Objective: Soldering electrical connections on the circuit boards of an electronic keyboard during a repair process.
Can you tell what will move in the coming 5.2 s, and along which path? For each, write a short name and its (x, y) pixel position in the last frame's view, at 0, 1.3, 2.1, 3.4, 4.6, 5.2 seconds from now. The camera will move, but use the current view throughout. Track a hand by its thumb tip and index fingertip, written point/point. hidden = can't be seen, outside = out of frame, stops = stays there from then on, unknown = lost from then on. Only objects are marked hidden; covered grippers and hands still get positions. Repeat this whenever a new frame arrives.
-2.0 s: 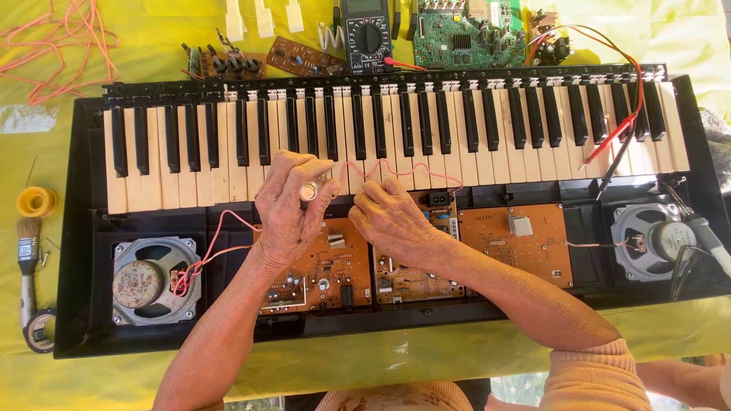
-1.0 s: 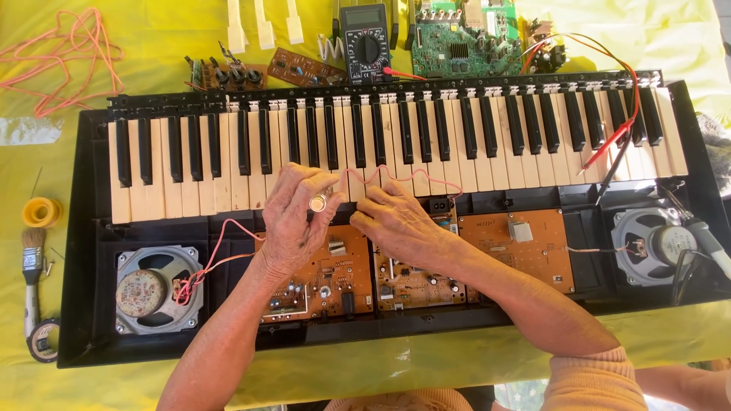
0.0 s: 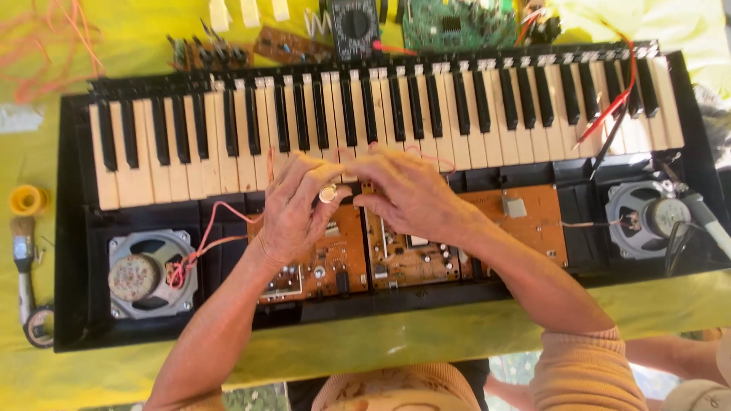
small screwdriver with clear handle and brass cap: (330, 193) (375, 188) (375, 201) (375, 204) stops
left hand: (347, 187)/(346, 170) (357, 205)/(360, 202) (362, 205)/(356, 212) (367, 211)/(363, 208) (353, 209)/(358, 215) (218, 256)/(221, 245)
right hand: (355, 196)/(349, 173) (360, 198)/(364, 186) (355, 202)/(355, 190) (349, 214)/(347, 194) (350, 213)/(356, 198) (350, 209)/(364, 200)

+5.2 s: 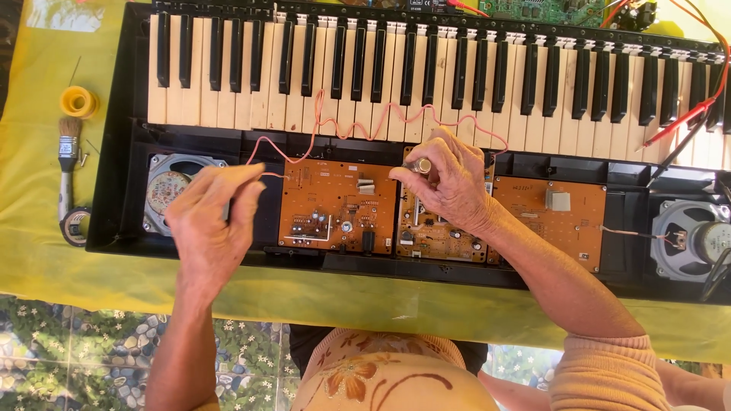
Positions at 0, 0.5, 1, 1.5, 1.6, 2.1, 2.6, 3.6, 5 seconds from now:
small screwdriver with clear handle and brass cap: (419, 167) (415, 169) (365, 163) (354, 162) stops
left hand: (260, 184)/(264, 174) (306, 216)/(311, 205) (316, 179)/(313, 154) (304, 171)/(307, 154) (305, 168)/(307, 152) (304, 163)/(306, 149) (301, 161)/(307, 149) (300, 161)/(308, 149) (306, 161)/(310, 148)
right hand: (395, 164)/(412, 158) (393, 171)/(409, 162) (362, 173)/(359, 158) (345, 170)/(339, 156) stops

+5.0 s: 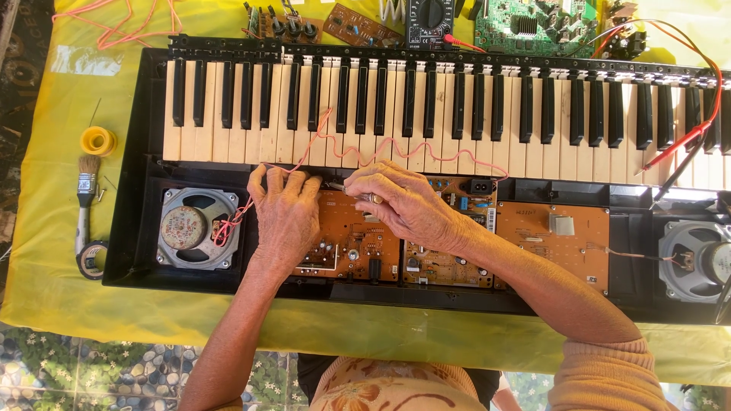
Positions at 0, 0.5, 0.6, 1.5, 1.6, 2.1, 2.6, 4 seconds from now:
small screwdriver with clear handle and brass cap: (361, 194) (379, 210) (387, 218) (434, 214) (409, 200) (372, 207) (420, 171) (395, 166)
left hand: (313, 193)/(316, 181) (309, 207)/(310, 196) (312, 213)/(316, 199) (347, 210)/(350, 203) (348, 205)/(351, 196) (355, 208)/(347, 168) (322, 208)/(331, 201) (327, 218)/(328, 220)
right hand: (353, 202)/(347, 191) (373, 218)/(367, 210) (378, 224)/(372, 216) (412, 213)/(407, 212) (397, 203)/(392, 198) (362, 202)/(356, 203) (357, 193)/(354, 186) (347, 193)/(352, 196)

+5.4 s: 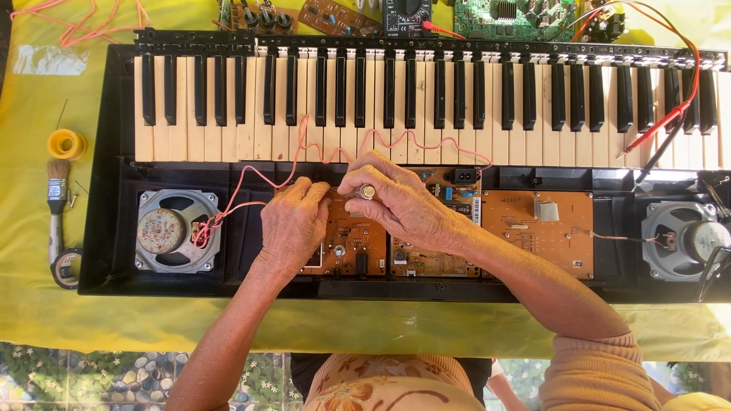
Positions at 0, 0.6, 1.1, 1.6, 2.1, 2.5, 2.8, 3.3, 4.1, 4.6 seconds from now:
small screwdriver with clear handle and brass cap: (362, 192) (351, 192) (332, 196) hidden hidden hidden (324, 180) (346, 175) (336, 177) (349, 181)
left hand: (325, 201)/(327, 190) (325, 199)/(327, 194) (323, 201)/(322, 201) (323, 203)/(322, 205) (318, 206)/(316, 212) (312, 209)/(313, 213) (309, 190)/(322, 185) (287, 177)/(297, 169) (284, 184)/(291, 178) (295, 188)/(296, 177)
right hand: (348, 201)/(344, 189) (339, 194)/(340, 177) (331, 189)/(323, 190) (315, 188)/(306, 184) (313, 195)/(316, 198) (306, 195)/(304, 193) (317, 180)/(320, 170) (336, 179)/(339, 171) (325, 181)/(324, 170) (336, 188)/(332, 178)

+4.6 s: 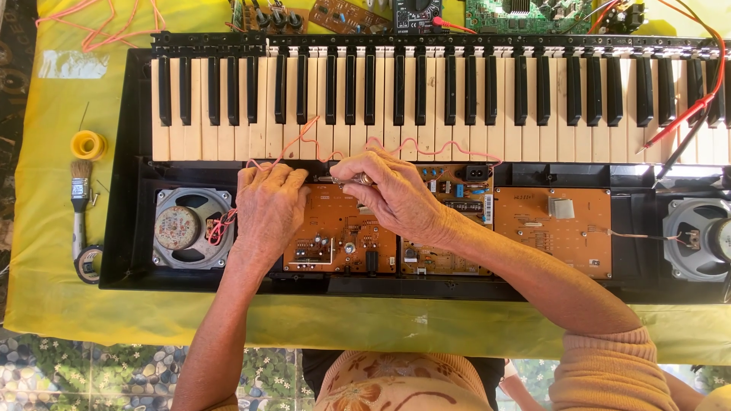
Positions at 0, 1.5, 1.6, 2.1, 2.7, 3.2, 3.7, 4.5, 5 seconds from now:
small screwdriver with clear handle and brass cap: (355, 179) (365, 184) (364, 187) (361, 191) (404, 179) (401, 180) (400, 181) (358, 234) (366, 231)
left hand: (304, 187)/(304, 175) (338, 205)/(335, 202) (340, 205)/(336, 202) (345, 211)/(333, 212) (322, 235)/(316, 231) (325, 241)/(320, 236) (322, 240)/(320, 242) (325, 236)/(331, 213) (327, 232)/(332, 218)
right hand: (342, 185)/(339, 176) (335, 206)/(337, 204) (335, 206)/(336, 205) (335, 213)/(340, 214) (340, 220)/(341, 212) (342, 220)/(339, 209) (339, 218)/(342, 207) (345, 249)/(339, 233) (351, 244)/(345, 229)

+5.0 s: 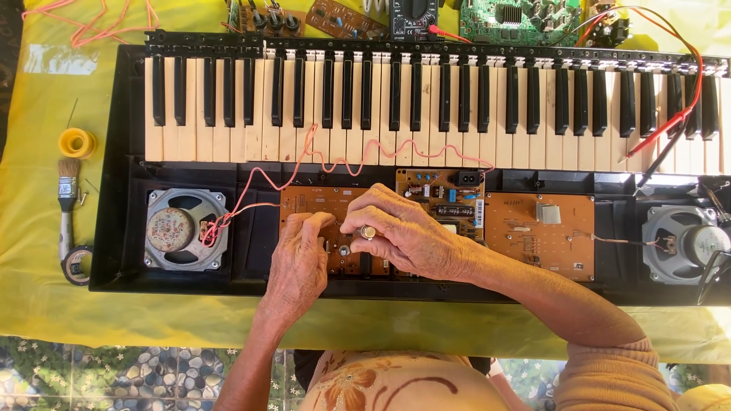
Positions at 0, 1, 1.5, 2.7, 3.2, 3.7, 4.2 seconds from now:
right hand: (350, 244)/(345, 230) (326, 220)/(305, 214) (322, 234)/(320, 233) (312, 229)/(307, 220) (322, 217)/(310, 213) (316, 224)/(331, 219) (315, 235)/(322, 232)

